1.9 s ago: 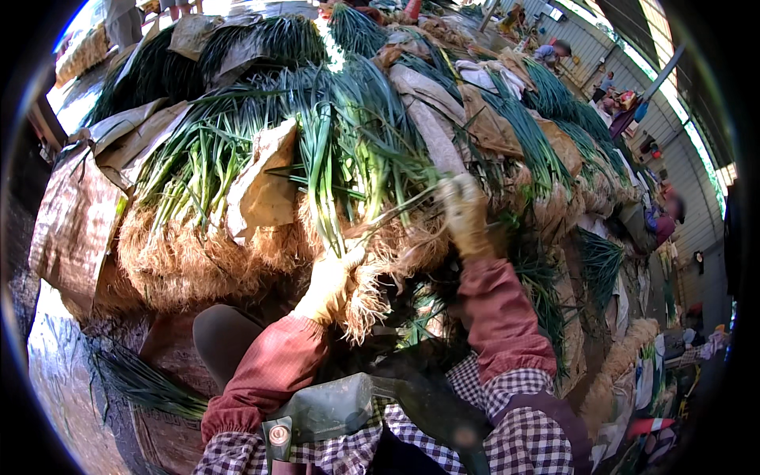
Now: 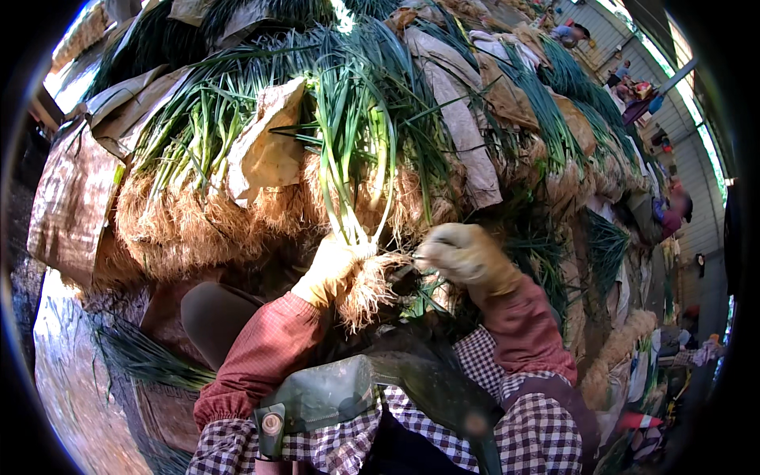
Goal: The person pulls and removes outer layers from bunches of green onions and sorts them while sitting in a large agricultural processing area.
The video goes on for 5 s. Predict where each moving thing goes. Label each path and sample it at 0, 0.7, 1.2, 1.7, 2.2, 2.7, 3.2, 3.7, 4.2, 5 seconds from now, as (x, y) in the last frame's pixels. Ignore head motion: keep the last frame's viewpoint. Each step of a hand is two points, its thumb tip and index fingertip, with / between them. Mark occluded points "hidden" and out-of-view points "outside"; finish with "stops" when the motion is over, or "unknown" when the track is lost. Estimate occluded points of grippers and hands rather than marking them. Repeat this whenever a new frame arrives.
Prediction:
bunch of green onions: (350, 220) (354, 208) (353, 207) (346, 199) (421, 149) (321, 207) (349, 210) (336, 209) (353, 214) (347, 201)
left hand: (373, 246)/(371, 238) (362, 227)/(370, 226) (376, 233)/(380, 229) (359, 220)/(365, 226) (392, 320)/(386, 318) (346, 222)/(346, 237) (371, 228)/(377, 228) (358, 230)/(371, 225) (370, 236)/(381, 233) (371, 266)/(386, 258)
right hand: (430, 251)/(428, 256) (385, 229)/(379, 230) (479, 234)/(472, 231) (495, 234)/(486, 231) (402, 92)/(399, 96) (388, 165)/(386, 164) (400, 197)/(397, 196) (534, 208)/(527, 202) (386, 204)/(372, 203) (467, 77)/(464, 76)

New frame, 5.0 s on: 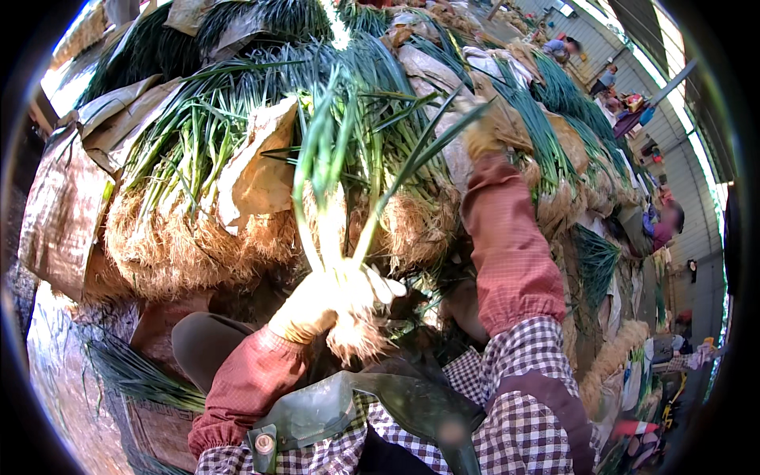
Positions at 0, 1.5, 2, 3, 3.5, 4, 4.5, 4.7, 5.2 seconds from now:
bunch of green onions: (332, 237) (321, 241) (362, 252) (358, 245) (361, 252) (369, 239) (315, 211) (320, 209) (318, 228)
thin green onion: hidden hidden hidden hidden hidden hidden hidden (383, 160) (349, 222)
left hand: (359, 304)/(373, 293) (351, 263)/(352, 259) (378, 329)/(396, 313) (374, 304)/(386, 292) (378, 318)/(383, 314) (374, 332)/(384, 322) (343, 264)/(348, 257) (355, 260)/(352, 264) (348, 267)/(347, 261)
right hand: (453, 99)/(450, 99) (497, 177)/(484, 173) (419, 116)/(389, 117) (404, 190)/(388, 189) (432, 155)/(436, 146) (509, 100)/(513, 104) (467, 192)/(469, 193) (375, 181)/(390, 179) (344, 243)/(351, 246)

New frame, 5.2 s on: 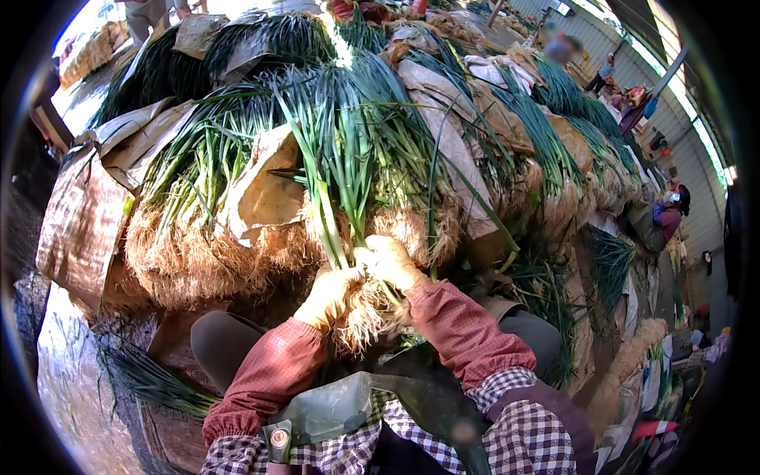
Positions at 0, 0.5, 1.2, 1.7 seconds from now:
thin green onion: (362, 232) (551, 225) hidden hidden
single green onion: hidden hidden (422, 191) (377, 213)
right hand: (357, 252)/(365, 255) (534, 225)/(541, 223) (405, 205)/(399, 210) (381, 246)/(375, 235)

